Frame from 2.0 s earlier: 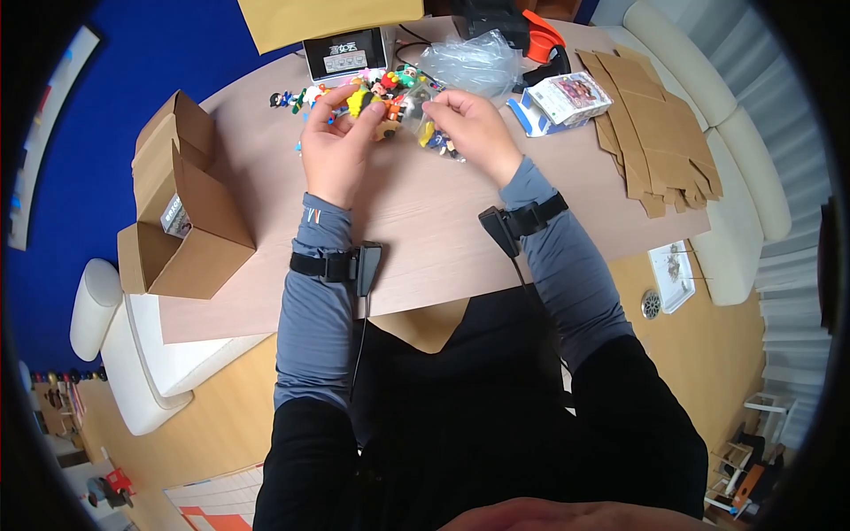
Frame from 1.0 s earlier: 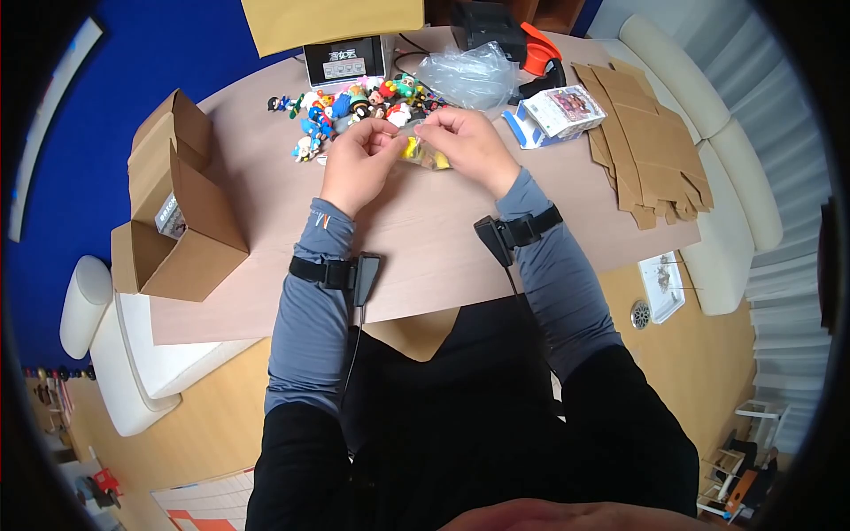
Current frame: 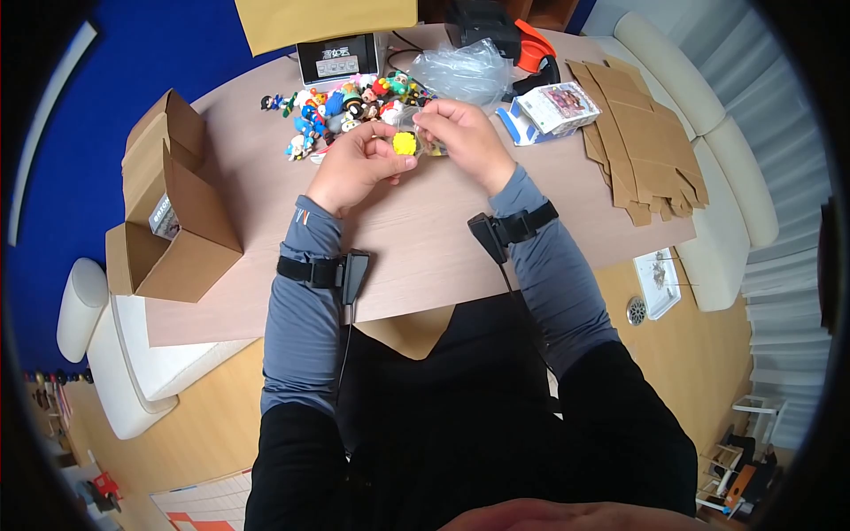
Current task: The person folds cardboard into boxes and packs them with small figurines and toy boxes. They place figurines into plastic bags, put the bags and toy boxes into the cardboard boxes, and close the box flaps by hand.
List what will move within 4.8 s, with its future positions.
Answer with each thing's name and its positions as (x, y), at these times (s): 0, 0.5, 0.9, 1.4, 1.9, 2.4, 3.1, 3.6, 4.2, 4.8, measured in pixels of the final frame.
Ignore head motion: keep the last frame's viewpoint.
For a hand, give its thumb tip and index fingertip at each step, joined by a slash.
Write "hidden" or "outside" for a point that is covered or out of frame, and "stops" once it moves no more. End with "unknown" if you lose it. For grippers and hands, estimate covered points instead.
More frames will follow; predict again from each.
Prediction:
small yellow figurine: (405, 143) (401, 140) (396, 138) (391, 128) (399, 111) (396, 115) (395, 141) (385, 138) (356, 133) (362, 140)
clear plastic bag with yellow-haired figurine: (425, 139) (417, 145) (400, 137) (389, 129) (407, 129) (416, 151) (417, 155) (423, 165) (383, 142) (403, 156)
left hand: (411, 159)/(401, 139) (378, 123)/(384, 132) (367, 116)/(373, 124) (352, 111)/(360, 118) (353, 112)/(361, 115) (397, 131)/(389, 98) (391, 127)/(389, 125) (403, 134)/(404, 126) (345, 115)/(350, 105) (389, 134)/(388, 127)
right hand: (417, 120)/(416, 130) (414, 123)/(410, 133) (405, 132)/(415, 145) (400, 161)/(405, 136) (419, 117)/(423, 110) (418, 124)/(422, 121) (413, 119)/(417, 114) (408, 129)/(407, 128) (405, 137)/(407, 115) (582, 119)/(556, 80)

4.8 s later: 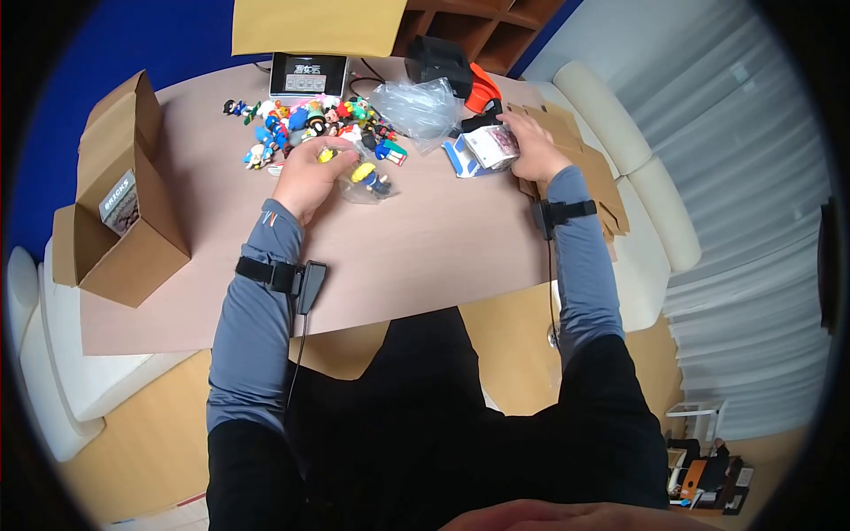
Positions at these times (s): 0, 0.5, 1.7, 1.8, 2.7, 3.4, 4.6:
small yellow figurine: (327, 155) (321, 132) (288, 138) (296, 139) (351, 150) hidden hidden
clear plastic bag with yellow-haired figurine: (363, 175) (357, 143) (317, 139) (322, 138) (352, 141) hidden hidden
white printed toy box: (490, 146) (474, 110) (370, 158) (370, 156) (396, 141) (382, 147) (387, 137)
left hand: (354, 154)/(352, 147) (315, 118)/(325, 118) (301, 116)/(301, 120) (311, 119)/(312, 124) (342, 134)/(351, 125) (354, 142)/(357, 131) (368, 152)/(359, 124)
right hand: (520, 157)/(502, 122) (485, 129)/(477, 95) (398, 144)/(379, 149) (397, 142)/(379, 146) (414, 116)/(416, 102) (404, 123)/(387, 120) (414, 120)/(402, 114)

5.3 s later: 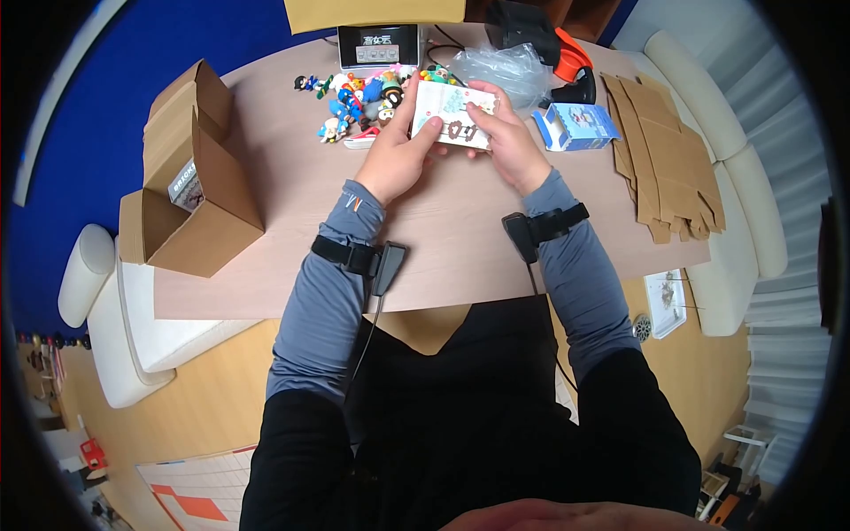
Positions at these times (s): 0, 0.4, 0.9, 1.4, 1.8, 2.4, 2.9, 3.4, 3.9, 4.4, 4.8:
white printed toy box: (454, 114) (447, 111) (352, 71) (143, 192) (184, 186) (185, 195) stops
clear plastic zip bag: hidden hidden hidden hidden hidden (497, 77) (458, 131) (414, 114) (448, 124) (424, 107) (442, 129)
left hand: (441, 123)/(417, 79) (435, 116)/(409, 77) (329, 86)/(298, 60) (128, 204)/(121, 181) (183, 209)/(175, 190) (382, 139)/(379, 123) (426, 113)/(440, 116) (393, 109)/(385, 97) (402, 103)/(397, 103) (389, 103)/(389, 100) (435, 124)/(443, 122)
right hand: (471, 105)/(469, 87) (471, 102)/(465, 86) (499, 105)/(515, 88) (494, 105)/(506, 87) (496, 103)/(506, 89) (521, 86)/(503, 87) (496, 107)/(492, 122) (463, 113)/(456, 122) (487, 99)/(476, 107) (502, 87)/(496, 91) (444, 138)/(440, 139)

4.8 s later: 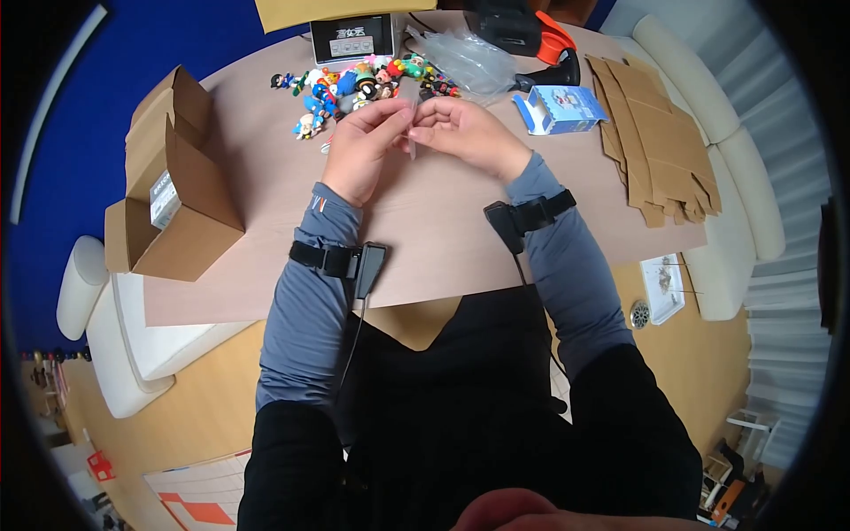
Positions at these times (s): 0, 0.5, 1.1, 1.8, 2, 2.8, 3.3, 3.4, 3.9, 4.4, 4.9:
clear plastic zip bag: (413, 117) (409, 117) (414, 124) (422, 125) (421, 121) (414, 119) (413, 117) (412, 118) (415, 123) (500, 91) (442, 123)
red and white toy: (335, 138) (335, 138) (335, 138) (335, 138) (335, 138) (335, 138) (335, 138) (335, 138) (338, 132) (339, 128) (368, 104)
left hand: (405, 112)/(414, 109) (417, 121)/(418, 125) (406, 125)/(417, 126) (415, 130)/(421, 133) (418, 130)/(425, 134) (413, 122)/(416, 118) (420, 126)/(425, 125) (417, 125)/(424, 126) (383, 110)/(388, 110) (343, 134)/(340, 123) (370, 112)/(362, 95)
right hand: (415, 126)/(412, 127) (418, 140)/(417, 138) (415, 140)/(415, 141) (423, 119)/(426, 132) (423, 120)/(425, 129) (427, 123)/(426, 129) (423, 132)/(426, 130) (422, 134)/(427, 131) (438, 112)/(440, 115) (524, 71)/(525, 79) (435, 110)/(442, 118)

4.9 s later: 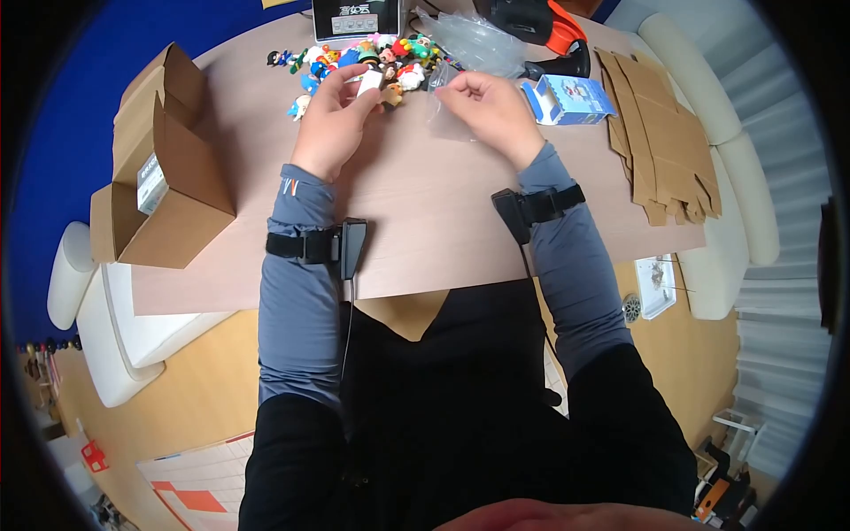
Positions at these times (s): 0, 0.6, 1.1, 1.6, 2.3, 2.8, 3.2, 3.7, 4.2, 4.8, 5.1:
clear plastic zip bag: (448, 106) (437, 106) (439, 120) (428, 112) (447, 111) (446, 110) (447, 119) (439, 119) (438, 116) (407, 118) (409, 117)
red and white toy: (369, 84) (416, 97) (425, 105) (425, 120) (455, 127) (455, 126) (452, 129) (455, 140) (448, 144) (406, 147) (407, 146)
blue and white duck figurine: (299, 108) (299, 108) (299, 108) (299, 108) (311, 106) (343, 62) (416, 86) (442, 131) (438, 127) (416, 127) (421, 125)
left hand: (372, 92)/(363, 74) (411, 99)/(410, 101) (421, 101)/(418, 87) (402, 96)/(395, 81) (318, 110)/(296, 104) (343, 72)/(329, 57) (411, 103)/(399, 85) (392, 106)/(412, 93) (420, 118)/(420, 112) (401, 86)/(397, 74) (399, 87)/(399, 83)
right hand: (440, 93)/(447, 101) (439, 95)/(439, 101) (432, 101)/(430, 107) (444, 87)/(438, 92) (457, 78)/(449, 84) (453, 83)/(445, 87) (443, 88)/(436, 92) (452, 90)/(443, 98) (453, 80)/(443, 81) (438, 87)/(433, 88) (442, 83)/(435, 86)

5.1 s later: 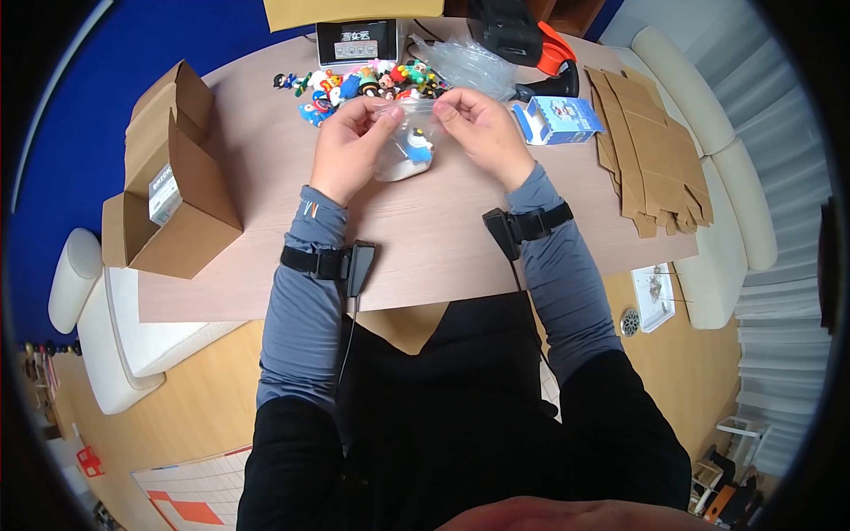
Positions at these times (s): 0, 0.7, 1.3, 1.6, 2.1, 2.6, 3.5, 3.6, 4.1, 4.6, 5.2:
clear plastic zip bag: (406, 141) (412, 146) (417, 144) (419, 147) (415, 149) (407, 145) (406, 138) (404, 136) (408, 138) (419, 133) (407, 120)
red and white toy: (404, 169) (407, 172) (412, 170) (412, 171) (411, 175) (399, 168) (405, 177) (407, 176) (424, 161) (439, 151) (424, 137)
blue and white duck figurine: (417, 149) (423, 152) (428, 151) (430, 153) (428, 152) (412, 154) (417, 144) (415, 140) (406, 128) (414, 114) (396, 108)
left hand: (397, 113)/(397, 109) (404, 118)/(399, 126) (403, 117)/(400, 121) (406, 118)/(404, 122) (404, 120)/(401, 124) (409, 123)/(405, 130) (387, 109)/(394, 111) (384, 103)/(388, 103) (376, 120)/(391, 115) (422, 130)/(423, 128) (407, 117)/(409, 121)
right hand: (436, 109)/(430, 111) (431, 122)/(436, 123) (426, 124)/(431, 117) (425, 125)/(429, 120) (425, 123)/(431, 123) (422, 124)/(426, 121) (412, 173)/(401, 135) (413, 169)/(404, 138) (414, 151)/(413, 123) (421, 131)/(418, 114) (480, 95)/(481, 92)

